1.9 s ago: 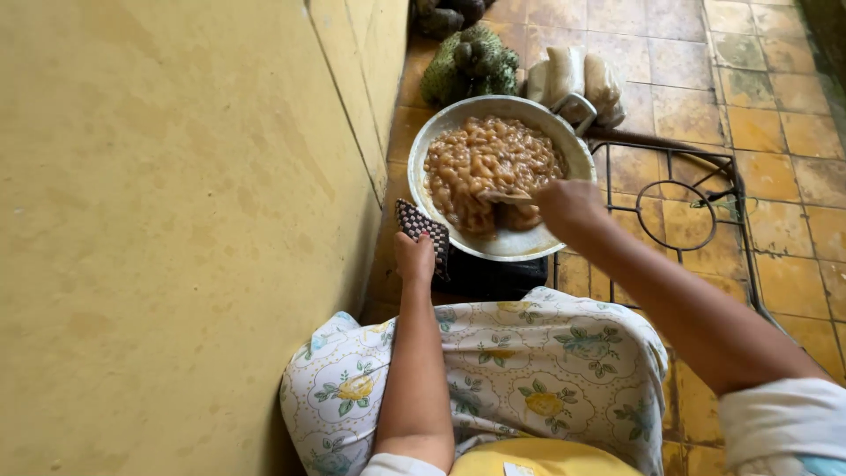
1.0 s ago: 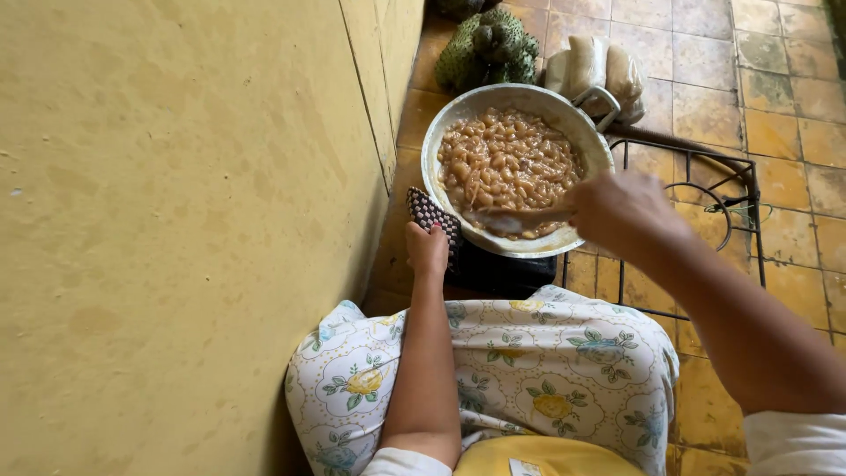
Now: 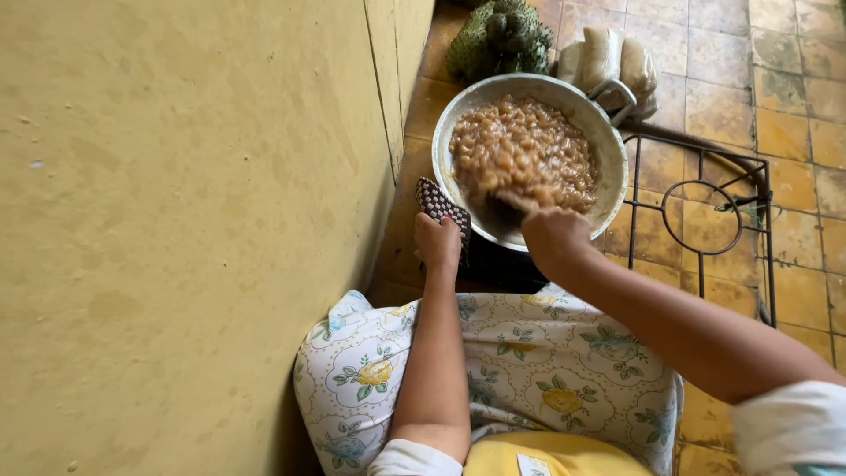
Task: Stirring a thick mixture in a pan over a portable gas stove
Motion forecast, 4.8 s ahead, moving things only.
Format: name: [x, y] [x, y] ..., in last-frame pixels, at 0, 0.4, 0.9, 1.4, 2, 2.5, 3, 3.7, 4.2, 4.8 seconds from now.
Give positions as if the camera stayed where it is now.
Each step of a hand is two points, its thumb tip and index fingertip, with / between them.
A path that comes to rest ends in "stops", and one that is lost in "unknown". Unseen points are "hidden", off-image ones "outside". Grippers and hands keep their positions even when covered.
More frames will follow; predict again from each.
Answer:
wooden spatula: [513, 206] [550, 160] [535, 209] [561, 194] [553, 163] [620, 197] [560, 166] [559, 157] [600, 171] [548, 168]
left hand: [444, 220]/[434, 219] [443, 222]/[433, 222] [441, 223]/[431, 222] [441, 226]/[429, 224] [442, 229]/[425, 223] [435, 230]/[428, 230] [432, 230]/[423, 232] [437, 233]/[420, 230] [432, 226]/[406, 221] [434, 227]/[403, 221]
right hand: [554, 228]/[553, 230] [563, 158]/[601, 151] [573, 226]/[576, 227] [631, 177]/[634, 184] [584, 171]/[584, 170] [670, 199]/[678, 195] [603, 165]/[606, 155] [593, 177]/[604, 166] [658, 189]/[656, 187] [583, 187]/[584, 180]

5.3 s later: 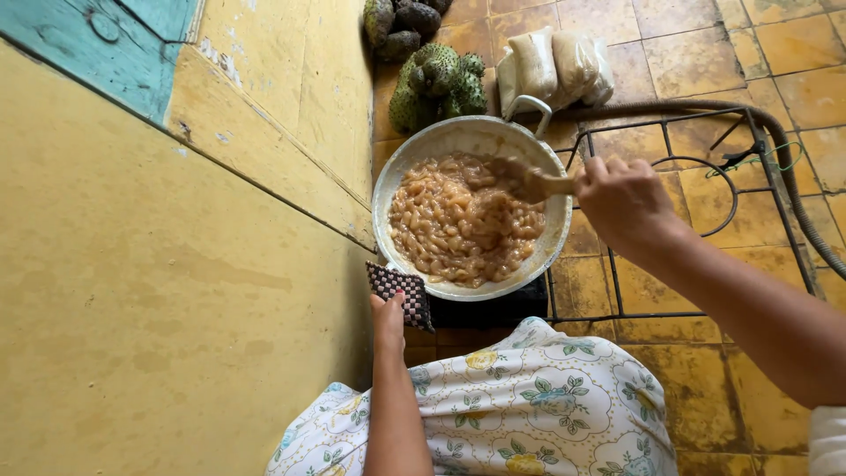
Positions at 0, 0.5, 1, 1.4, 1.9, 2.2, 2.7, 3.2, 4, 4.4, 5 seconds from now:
wooden spatula: [539, 184] [503, 204] [519, 219] [568, 211] [485, 200] [546, 215] [491, 215] [518, 233] [491, 219] [459, 243] [466, 242]
left hand: [405, 291]/[379, 291] [409, 290]/[382, 289] [407, 290]/[379, 288] [407, 294]/[403, 294] [416, 291]/[405, 290] [418, 290]/[407, 289] [421, 287]/[409, 285] stops
right hand: [600, 193]/[595, 186] [541, 218]/[540, 208] [587, 222]/[578, 219] [607, 216]/[621, 219] [538, 202]/[527, 192] [604, 206]/[617, 201] [519, 222]/[529, 224] [562, 211]/[575, 218] [539, 201]/[550, 204] [504, 248]/[510, 240] [501, 235]/[521, 233]

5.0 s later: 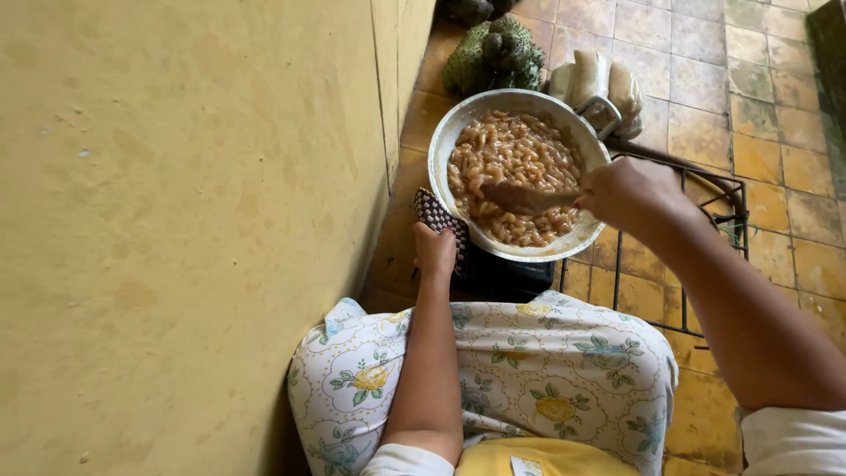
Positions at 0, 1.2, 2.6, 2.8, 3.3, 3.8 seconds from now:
wooden spatula: [533, 200] [498, 198] [551, 187] [577, 227] [544, 184] [580, 190]
right hand: [576, 202]/[588, 208] [535, 216]/[539, 225] [624, 178]/[626, 189] [646, 225]/[649, 237] [597, 185]/[597, 193] [611, 194]/[614, 196]

